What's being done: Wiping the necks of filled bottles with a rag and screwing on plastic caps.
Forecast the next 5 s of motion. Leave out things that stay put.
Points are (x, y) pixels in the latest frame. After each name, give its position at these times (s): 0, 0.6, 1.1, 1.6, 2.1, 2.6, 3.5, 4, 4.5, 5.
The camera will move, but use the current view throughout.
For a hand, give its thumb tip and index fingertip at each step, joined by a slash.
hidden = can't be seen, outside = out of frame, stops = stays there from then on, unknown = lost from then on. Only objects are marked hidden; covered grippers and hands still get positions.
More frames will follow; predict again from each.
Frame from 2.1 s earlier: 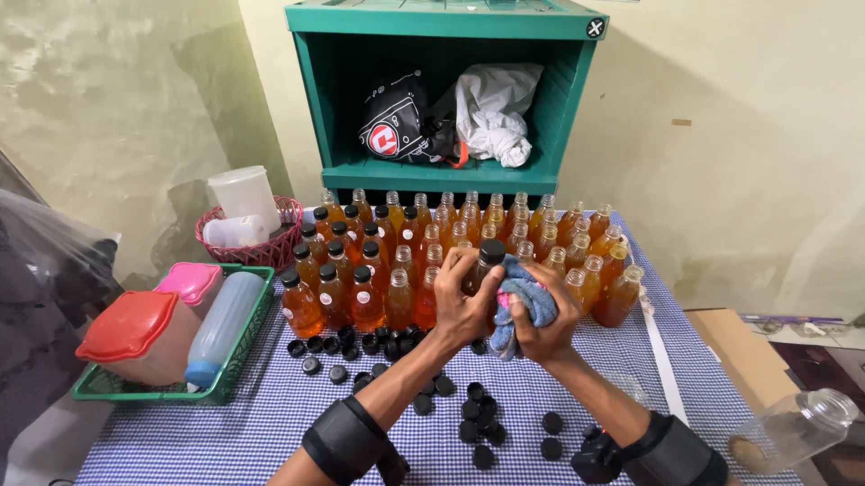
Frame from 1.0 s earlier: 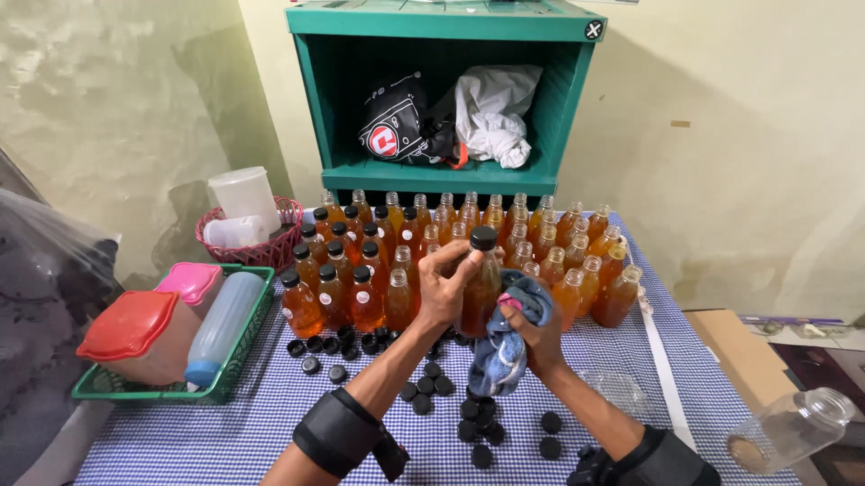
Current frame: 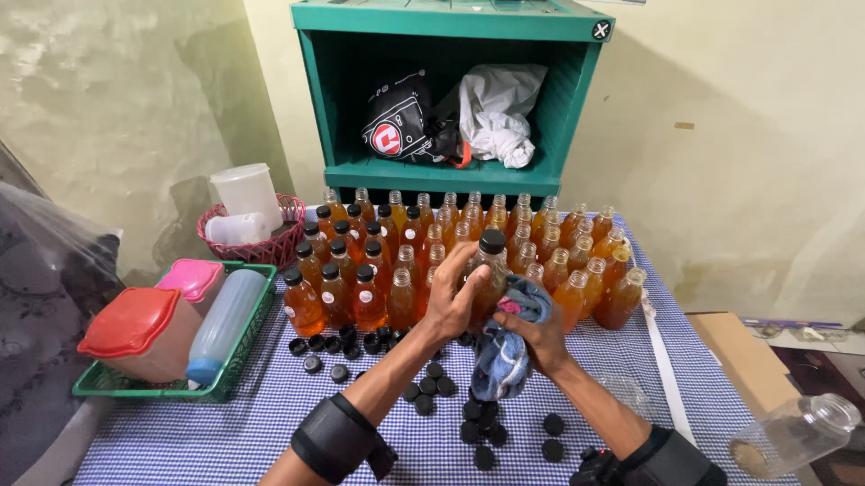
black-capped bottle of amber liquid: (487, 281) (487, 283) (486, 285) (481, 295) (490, 300) (482, 280) (484, 300) (488, 310) (485, 303) (486, 296)
blue rag with pink patch: (510, 337) (515, 323) (516, 318) (515, 321) (529, 327) (510, 328) (520, 321) (525, 346) (523, 350) (522, 342)
left hand: (485, 270)/(487, 246) (494, 267)/(485, 249) (490, 269)/(488, 258) (495, 284)/(491, 266) (502, 291)/(509, 265) (490, 261)/(491, 246) (491, 288)/(493, 265) (487, 286)/(507, 264) (503, 302)/(496, 269) (484, 283)/(483, 258)
right hand: (498, 315)/(504, 285) (502, 309)/(509, 285) (501, 311)/(511, 277) (499, 313)/(509, 276) (522, 308)/(518, 289) (497, 322)/(511, 294) (514, 302)/(512, 283) (522, 308)/(511, 305) (522, 303)/(513, 303) (515, 307)/(510, 298)

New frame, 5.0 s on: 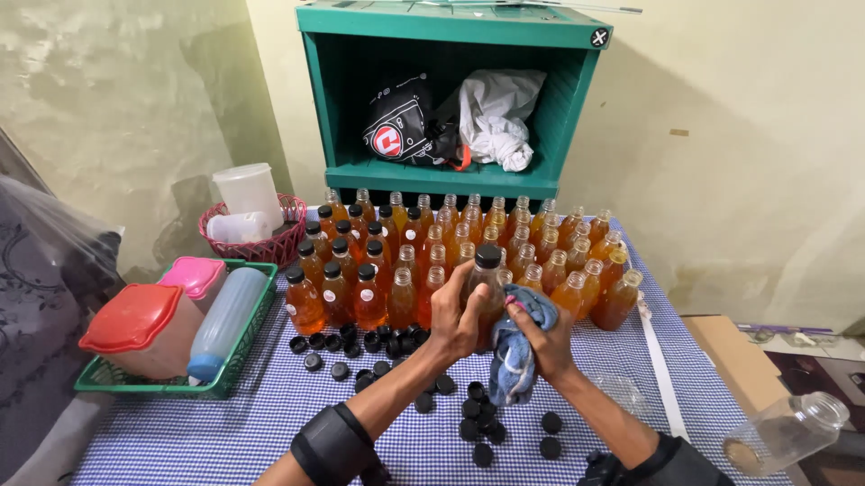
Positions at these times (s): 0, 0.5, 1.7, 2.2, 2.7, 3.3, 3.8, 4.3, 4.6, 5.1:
black-capped bottle of amber liquid: (485, 297) (482, 300) (484, 304) (482, 311) (487, 300) (487, 299) (488, 305) stops
blue rag with pink patch: (520, 343) (518, 323) (519, 324) (520, 347) (528, 345) (525, 342) (529, 333) (531, 333) (532, 330) (530, 323)
left hand: (484, 284)/(483, 259) (489, 294)/(480, 263) (488, 287)/(487, 270) (480, 282)/(491, 280) (508, 299)/(493, 265) (506, 298)/(492, 271) (502, 316)/(493, 277) (503, 306)/(492, 282) (501, 298)/(499, 272) (497, 287)/(498, 276)
right hand: (514, 308)/(509, 299) (503, 310)/(513, 286) (511, 303)/(510, 285) (518, 303)/(507, 303) (523, 301)/(513, 297) (517, 308)/(511, 296) (521, 313)/(514, 293) (521, 315)/(518, 297) (520, 310)/(526, 289) (522, 304)/(521, 289)

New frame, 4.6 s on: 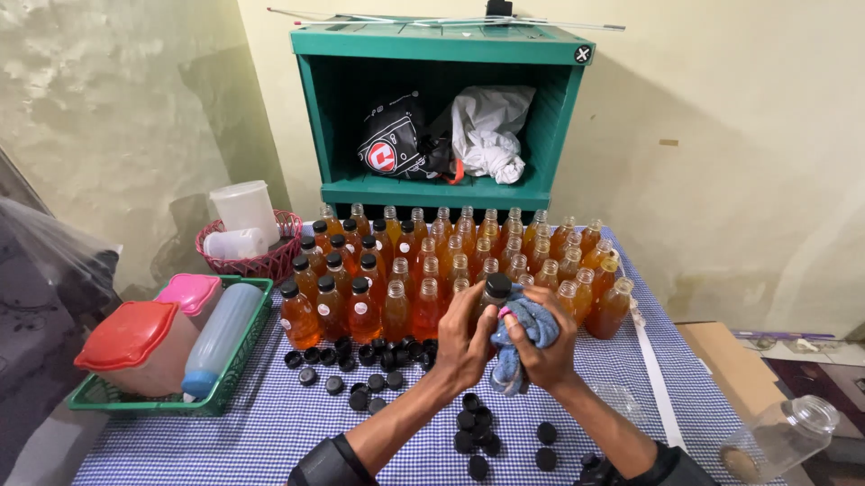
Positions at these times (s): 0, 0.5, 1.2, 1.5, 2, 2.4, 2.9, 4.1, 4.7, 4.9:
black-capped bottle of amber liquid: (489, 319) (484, 316) (479, 310) (472, 304) (469, 300) (475, 321) (483, 322) (490, 323) (484, 316) (485, 317)
blue rag with pink patch: (522, 339) (520, 332) (514, 362) (513, 360) (506, 339) (502, 341) (520, 339) (527, 334) (528, 358) (542, 353)
left hand: (491, 308)/(488, 283) (486, 297)/(487, 286) (504, 306)/(482, 266) (488, 296)/(469, 274) (465, 294)/(468, 274) (471, 305)/(480, 300) (481, 311)/(483, 286) (488, 312)/(494, 298) (491, 309)/(486, 288) (497, 319)/(493, 294)
right hand: (509, 320)/(516, 298) (511, 313)/(510, 299) (518, 313)/(505, 313) (513, 308)/(499, 307) (496, 320)/(499, 305) (482, 341)/(490, 308) (515, 310)/(511, 295) (518, 321)/(524, 300) (519, 317)/(509, 318) (535, 323)/(525, 315)

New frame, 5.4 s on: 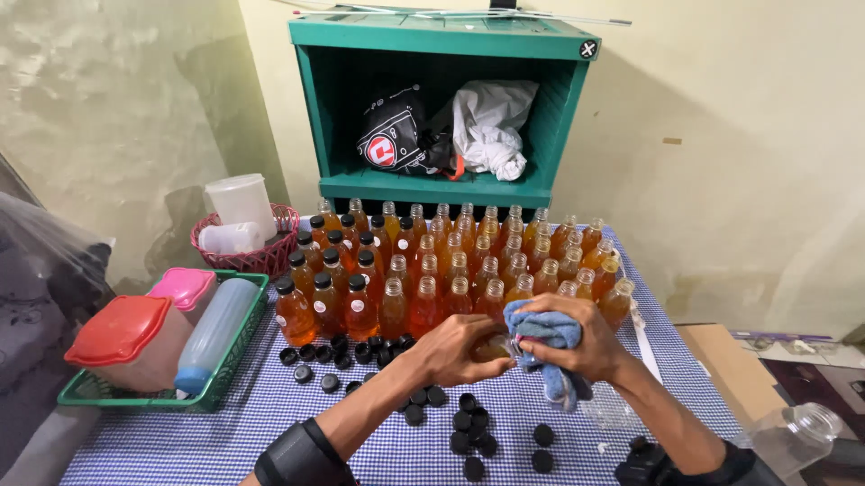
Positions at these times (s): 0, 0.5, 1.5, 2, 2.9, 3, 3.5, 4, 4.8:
blue rag with pink patch: (549, 346) (546, 344) (548, 376) stops
left hand: (508, 364)/(497, 336) (507, 347)/(494, 313) (516, 330)/(505, 313) (512, 346)/(490, 323) (513, 353)/(492, 321) stops
right hand: (525, 346)/(519, 318) (521, 309)/(521, 301) (547, 321)/(561, 324) (643, 363)/(648, 363) (655, 388)/(659, 380) (650, 380)/(657, 372) (641, 356)/(650, 354) (639, 327)/(644, 325) (632, 323)/(637, 325)

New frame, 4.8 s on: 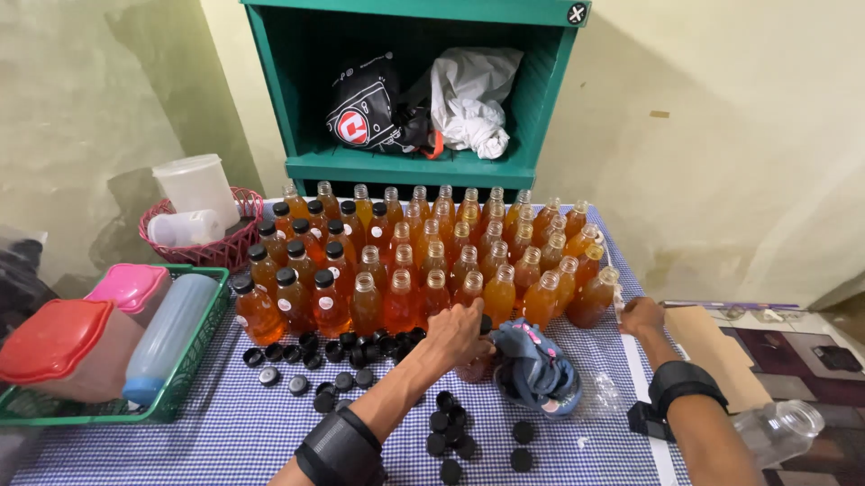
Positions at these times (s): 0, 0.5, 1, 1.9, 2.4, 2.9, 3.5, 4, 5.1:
small round white sticker: hidden (622, 328) (557, 332) hidden hidden hidden hidden hidden hidden
left hand: (492, 352)/(473, 316) (493, 350)/(483, 316) (494, 333)/(480, 319) (481, 341)/(484, 332) (482, 337)/(483, 336) (483, 329)/(488, 335) (483, 327)/(483, 330) (481, 335)/(482, 335) (482, 332)/(488, 323)
right hand: (617, 312)/(621, 313) (613, 316)/(618, 320) (557, 332)/(557, 328) (481, 362)/(486, 336) (479, 358)/(483, 335) (473, 357)/(487, 336) (470, 356)/(496, 338) (468, 359)/(495, 348) (477, 359)/(474, 352)

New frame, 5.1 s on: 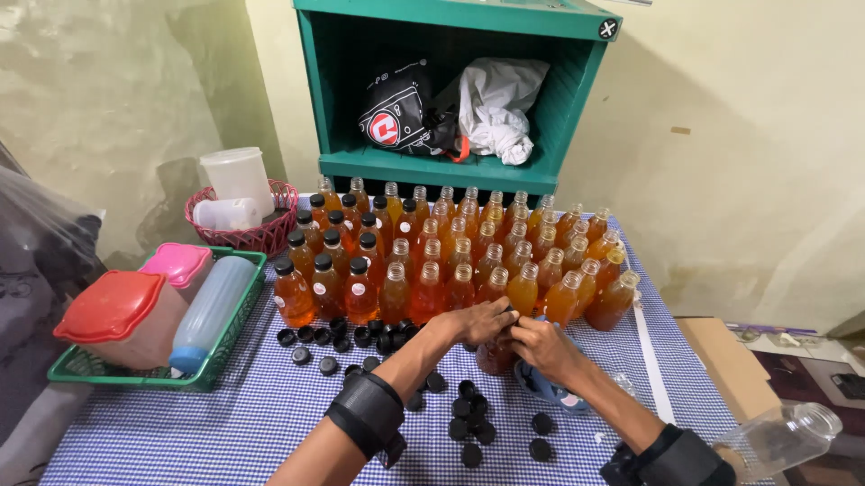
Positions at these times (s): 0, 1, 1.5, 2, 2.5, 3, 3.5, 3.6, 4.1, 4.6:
black-capped bottle of amber liquid: (496, 350) (498, 350) (502, 343) (510, 318) (509, 294) (508, 276) (506, 260) (508, 264) (504, 293) (489, 271)
blue rag with pink patch: (549, 378) (549, 378) (556, 370) (555, 328) (554, 309) (555, 288) (553, 297) (555, 299) (548, 299) (522, 314)
small round white sticker: hidden (503, 342) (506, 340) (512, 311) (512, 293) (512, 276) (510, 257) (512, 262) (506, 295) (486, 265)
left hand: (512, 323)/(516, 317) (513, 318)/(507, 317) (513, 352)/(500, 318) (516, 319)/(509, 294) (519, 293)/(506, 278) (518, 274)/(505, 256) (515, 256)/(504, 243) (518, 262)/(505, 246) (513, 294)/(500, 269) (494, 267)/(484, 247)
right hand: (508, 347)/(505, 340) (531, 344)/(529, 329) (543, 383)/(524, 329) (545, 343)/(554, 292) (535, 320)/(547, 284) (536, 299)/(545, 270) (522, 313)/(543, 289) (532, 312)/(548, 286) (544, 301)/(550, 268) (526, 311)/(533, 283)

